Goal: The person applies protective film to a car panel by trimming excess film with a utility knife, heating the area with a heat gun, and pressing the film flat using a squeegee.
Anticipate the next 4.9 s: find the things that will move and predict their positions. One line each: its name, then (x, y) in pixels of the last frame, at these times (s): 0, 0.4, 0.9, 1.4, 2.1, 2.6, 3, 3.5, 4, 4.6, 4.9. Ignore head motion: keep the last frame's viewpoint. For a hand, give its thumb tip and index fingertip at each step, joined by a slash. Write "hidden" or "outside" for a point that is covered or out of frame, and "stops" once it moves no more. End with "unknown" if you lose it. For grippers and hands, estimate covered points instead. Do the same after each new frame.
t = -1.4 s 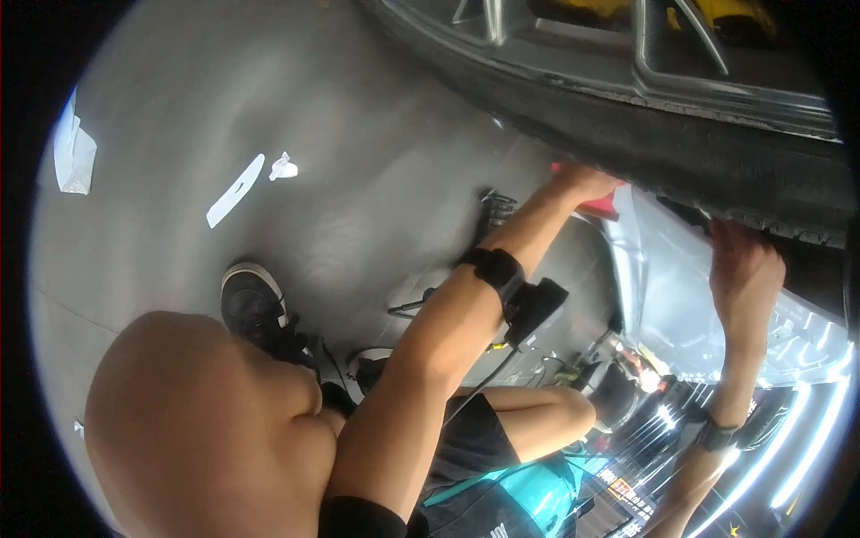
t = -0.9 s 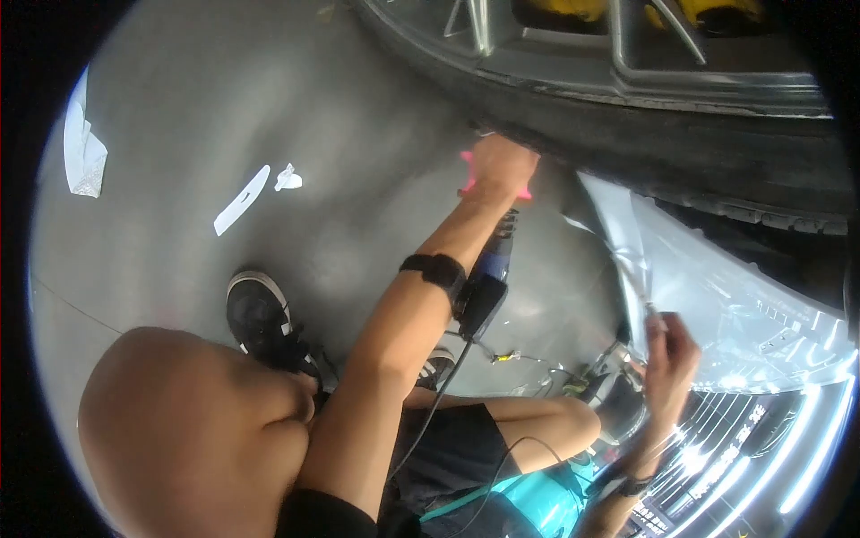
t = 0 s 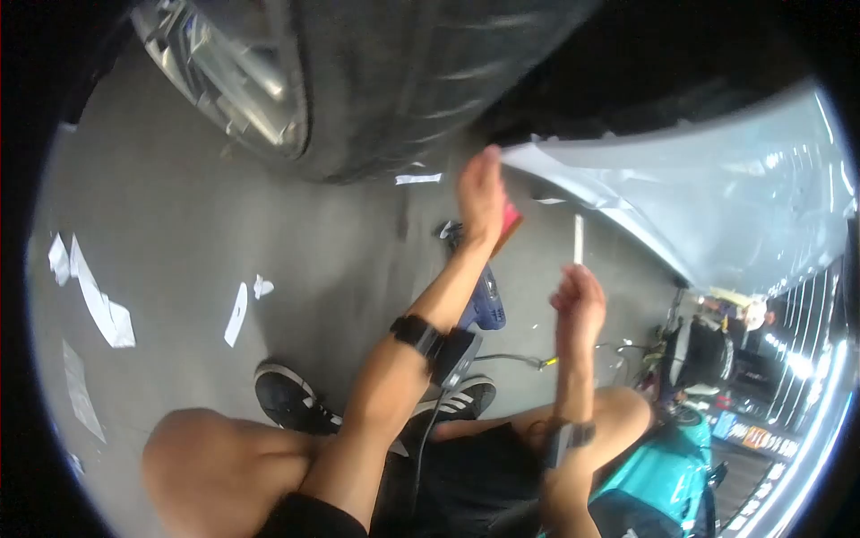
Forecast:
pink squeegee: (507, 221) (532, 227) (562, 246) (597, 203) (556, 187) (534, 166) (544, 208) (597, 202) (485, 236) (544, 280) (551, 244)
slim metal utility knife: (579, 250) (520, 182) (594, 235) (713, 299) (673, 321) (637, 415) (664, 431) (637, 336) (592, 280) (562, 245) hidden
left hand: (508, 148)/(513, 173) (533, 181)/(540, 196) (606, 230)/(591, 235) (733, 303)/(693, 294) (682, 336)/(627, 313) (673, 465)/(628, 443) (673, 444)/(626, 431) (648, 338)/(600, 333) (545, 210)/(533, 190) (564, 256)/(548, 259) (575, 218)/(560, 222)
right hand: (582, 263)/(568, 266) (540, 240)/(548, 217) (594, 240)/(577, 219) (611, 208)/(601, 193) (577, 179)/(558, 173) (558, 160)/(531, 155) (560, 203)/(550, 192) (610, 199)/(598, 192) (508, 220)/(473, 220) (477, 311)/(474, 319) (501, 300)/(493, 291)

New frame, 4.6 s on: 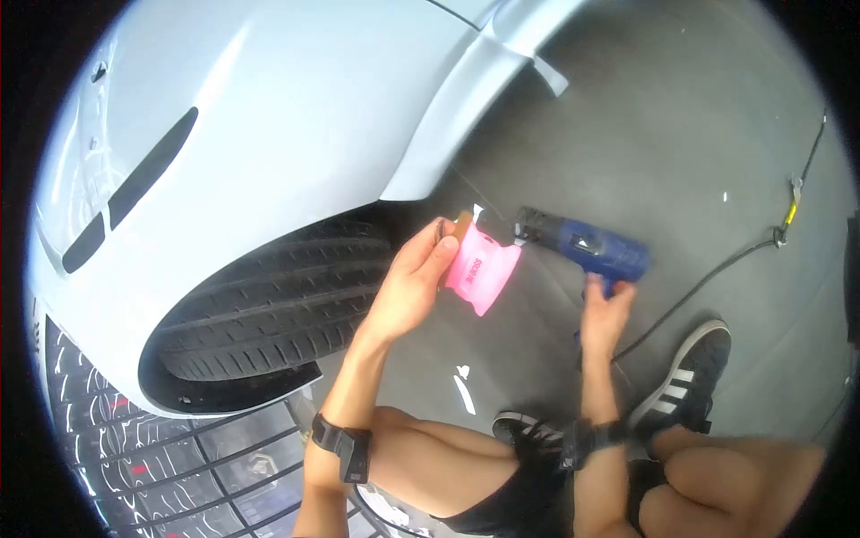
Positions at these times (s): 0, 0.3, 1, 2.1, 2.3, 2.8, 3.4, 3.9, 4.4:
pink squeegee: (478, 266) (432, 247) (374, 298) (394, 296) (410, 286) (469, 111) (473, 86) (402, 206) (395, 261)
slim metal utility knife: (441, 231) hidden hidden (354, 276) (361, 265) (286, 232) (302, 233) (305, 247) (308, 277)
blue heat gun: (598, 250) (582, 235) (593, 151) (612, 225) (606, 232) stops
left hand: (454, 233)/(465, 244) (403, 216)/(421, 220) (353, 263)/(363, 274) (364, 274)/(377, 276) (379, 261)/(395, 260) (298, 215)/(319, 198) (310, 211)/(328, 196) (310, 225)/(331, 212) (309, 261)/(344, 246)
right hand: (601, 274)/(621, 277) (564, 268)/(565, 260) (555, 181)/(548, 185) (593, 243)/(581, 268) (502, 296)/(528, 282) (471, 76)/(474, 77) (475, 51)/(478, 53) (399, 172)/(410, 165) (394, 228)/(398, 242)

